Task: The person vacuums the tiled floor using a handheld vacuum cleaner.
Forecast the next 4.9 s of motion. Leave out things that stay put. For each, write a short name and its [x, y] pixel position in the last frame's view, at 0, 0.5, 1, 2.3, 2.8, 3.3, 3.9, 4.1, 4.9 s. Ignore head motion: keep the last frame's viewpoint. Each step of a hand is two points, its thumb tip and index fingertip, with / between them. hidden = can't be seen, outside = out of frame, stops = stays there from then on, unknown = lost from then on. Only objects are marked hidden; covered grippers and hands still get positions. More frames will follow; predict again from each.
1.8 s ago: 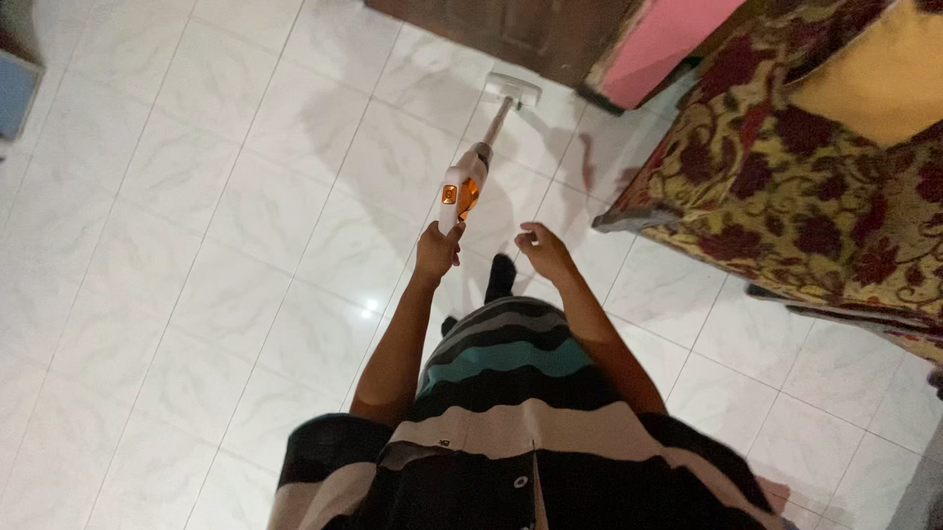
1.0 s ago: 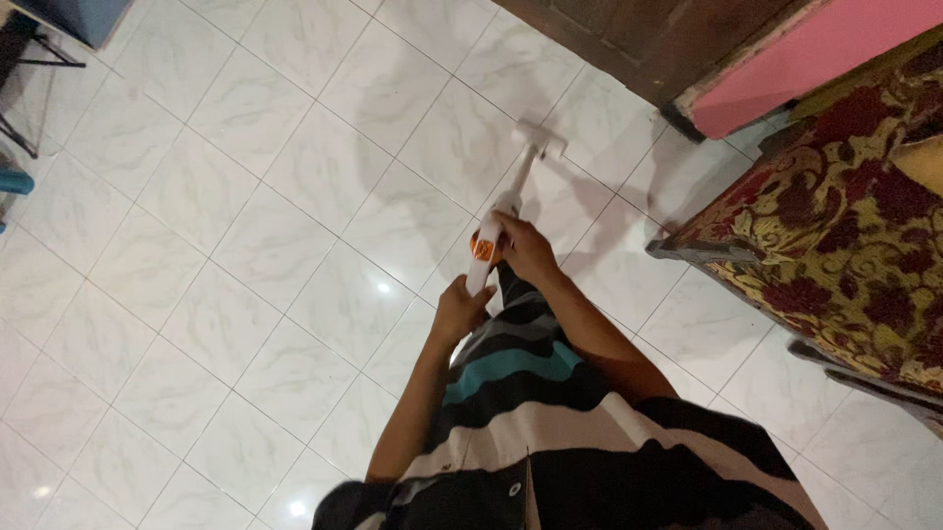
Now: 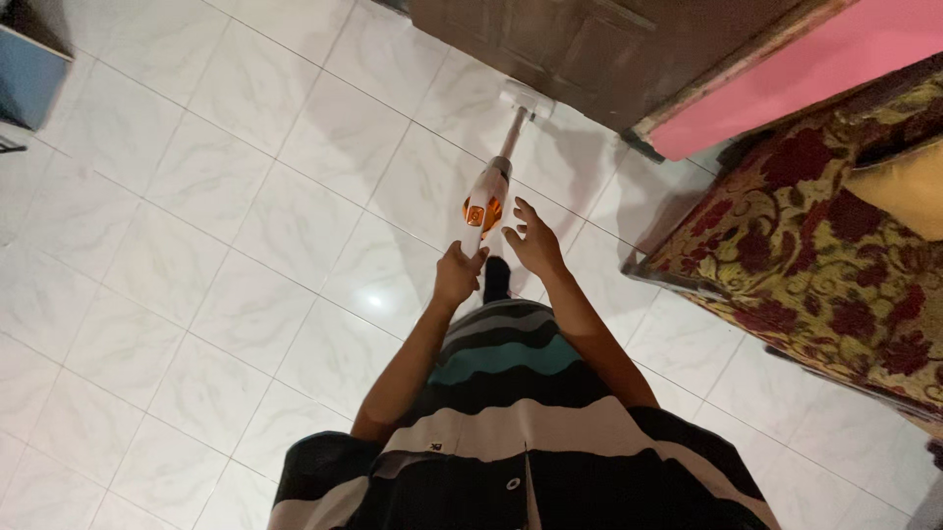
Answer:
white and orange stick vacuum cleaner: [489, 188] [385, 299] [392, 223] [285, 217] [282, 171] [291, 69] [220, 113] [148, 151] [181, 43]
left hand: [487, 248]/[466, 250] [385, 361]/[381, 372] [388, 282]/[384, 296] [278, 270]/[281, 288] [276, 228]/[280, 242] [283, 128]/[282, 150] [199, 163]/[203, 183] [131, 190]/[148, 213] [181, 106]/[179, 119]
right hand: [504, 233]/[519, 199] [398, 305]/[390, 274] [409, 253]/[417, 223] [322, 244]/[331, 204] [322, 206]/[331, 188] [335, 125]/[349, 112] [268, 159]/[287, 136] [211, 204]/[237, 158] [255, 99]/[285, 71]

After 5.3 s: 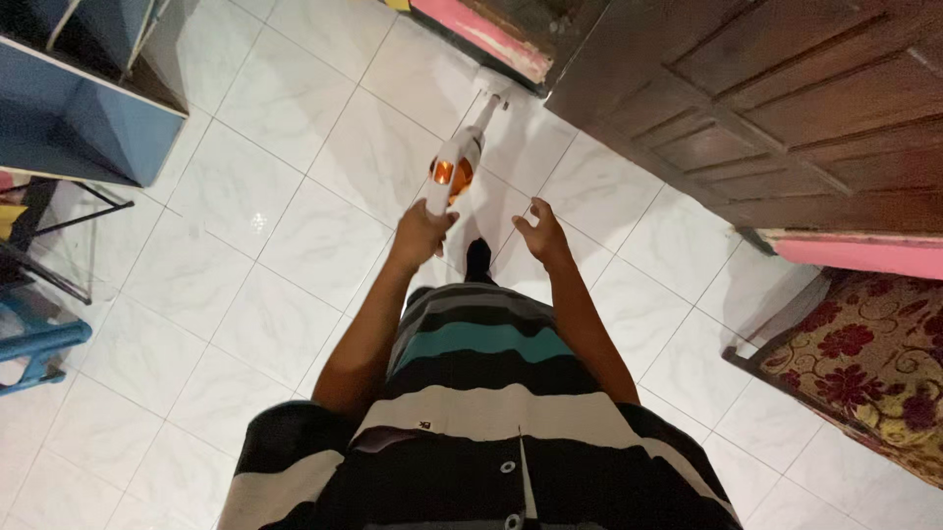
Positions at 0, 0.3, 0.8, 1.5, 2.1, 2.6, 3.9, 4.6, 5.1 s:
white and orange stick vacuum cleaner: [461, 153] [450, 154] [400, 244] [373, 133] [340, 66] [286, 152] [300, 21] [168, 94] [149, 97]
left hand: [456, 217]/[443, 221] [442, 212]/[430, 217] [397, 299]/[389, 309] [380, 194]/[365, 205] [344, 122]/[333, 137] [271, 200]/[269, 215] [261, 50]/[268, 73] [155, 147]/[162, 169] [111, 149]/[115, 165]
right hand: [514, 221]/[534, 200] [500, 226]/[519, 205] [416, 276]/[433, 237] [411, 184]/[424, 153] [406, 140]/[426, 113] [294, 188]/[319, 137] [328, 91]/[355, 62] [217, 161]/[234, 108] [189, 157]/[204, 115]

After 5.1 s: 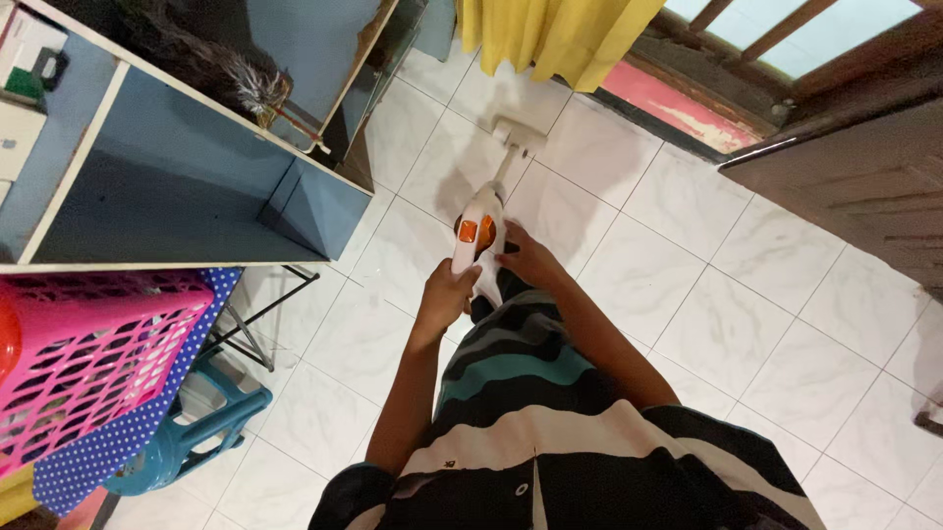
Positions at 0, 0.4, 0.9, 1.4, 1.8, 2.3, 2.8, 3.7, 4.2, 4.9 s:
white and orange stick vacuum cleaner: [483, 211] [500, 129] [505, 76] [403, 150] [368, 163] [406, 67] [408, 45] [396, 180] [475, 121] [484, 159]
left hand: [479, 267]/[468, 278] [495, 185]/[485, 198] [495, 131]/[485, 145] [381, 194]/[376, 211] [362, 215]/[359, 229] [397, 120]/[392, 137] [399, 99]/[395, 115] [362, 217]/[366, 227] [450, 164]/[452, 174] [469, 205]/[466, 214]
right hand: [494, 258]/[505, 217] [511, 180]/[526, 152] [522, 151]/[542, 132] [439, 203]/[462, 174] [398, 216]/[415, 175] [442, 150]/[465, 126] [430, 120]/[454, 97] [428, 204]/[429, 184] [530, 217]/[536, 202] [516, 221]/[527, 207]

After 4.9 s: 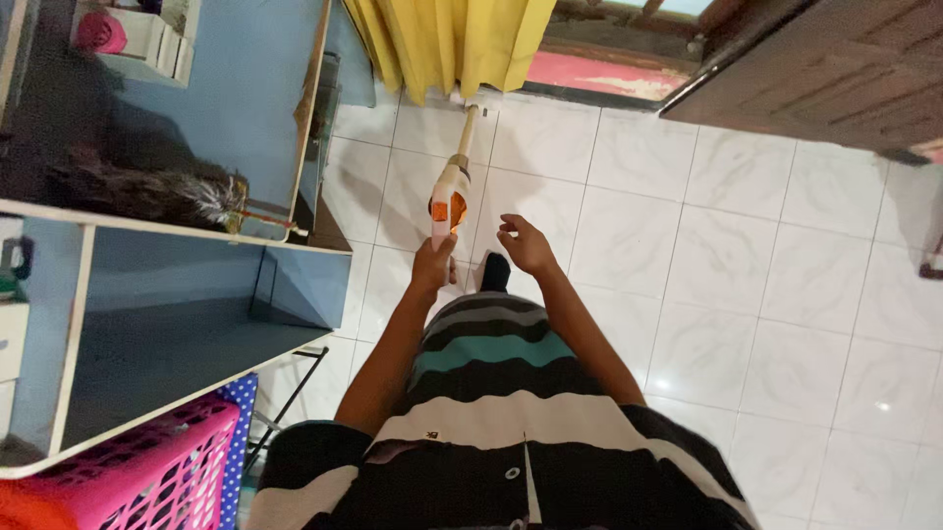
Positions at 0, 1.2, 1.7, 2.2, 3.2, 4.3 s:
white and orange stick vacuum cleaner: [452, 188] [525, 194] [566, 161] [540, 208] [607, 232] [684, 229]
left hand: [454, 235]/[454, 244] [522, 248]/[516, 254] [577, 220]/[568, 226] [541, 255]/[536, 262] [608, 289]/[598, 291] [709, 284]/[693, 284]
right hand: [501, 234]/[506, 216] [569, 257]/[575, 236] [583, 235]/[587, 219] [571, 267]/[579, 244] [620, 261]/[618, 235] [711, 234]/[677, 258]

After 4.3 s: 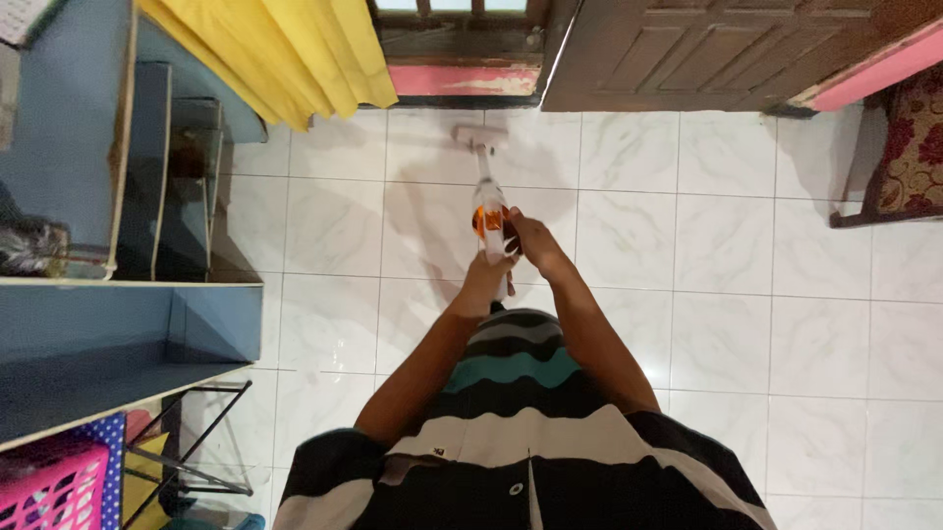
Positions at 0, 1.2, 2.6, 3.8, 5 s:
white and orange stick vacuum cleaner: [489, 206] [561, 189] [527, 181] [600, 214] [689, 309]
left hand: [516, 255]/[509, 258] [521, 262]/[519, 274] [484, 189]/[473, 202] [571, 254]/[551, 255] [637, 311]/[613, 305]
right hand: [514, 207]/[499, 235] [556, 231]/[575, 200] [516, 212]/[551, 200] [592, 243]/[622, 233] [687, 340]/[705, 354]

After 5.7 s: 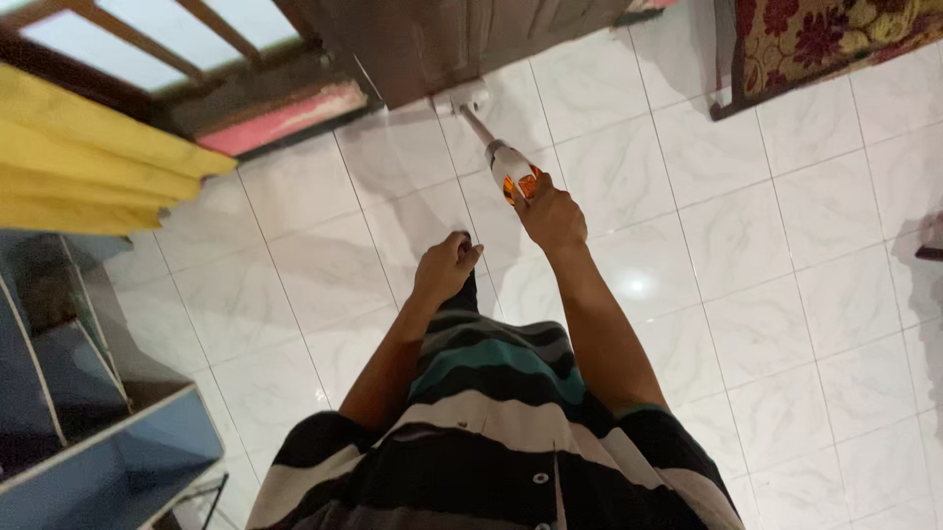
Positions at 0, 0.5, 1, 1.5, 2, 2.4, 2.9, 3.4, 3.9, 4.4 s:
white and orange stick vacuum cleaner: [510, 168] [505, 114] [562, 249] [612, 295] [595, 153] [606, 73] [645, 180] [725, 273] [694, 109] [708, 24]
left hand: [482, 248]/[466, 249] [476, 198]/[460, 199] [535, 308]/[517, 303] [574, 321]/[557, 312] [562, 232]/[545, 230] [562, 180]/[543, 178] [612, 260]/[591, 256] [675, 281]/[650, 273] [667, 193]/[643, 192] [657, 127]/[633, 129]
right hand: [513, 193]/[542, 186] [509, 132]/[538, 126] [568, 279]/[592, 274] [614, 326]/[638, 324] [600, 180]/[626, 167] [612, 89]/[635, 92] [656, 210]/[676, 203] [735, 311]/[753, 308] [707, 134]/[731, 121] [719, 42]/[742, 40]

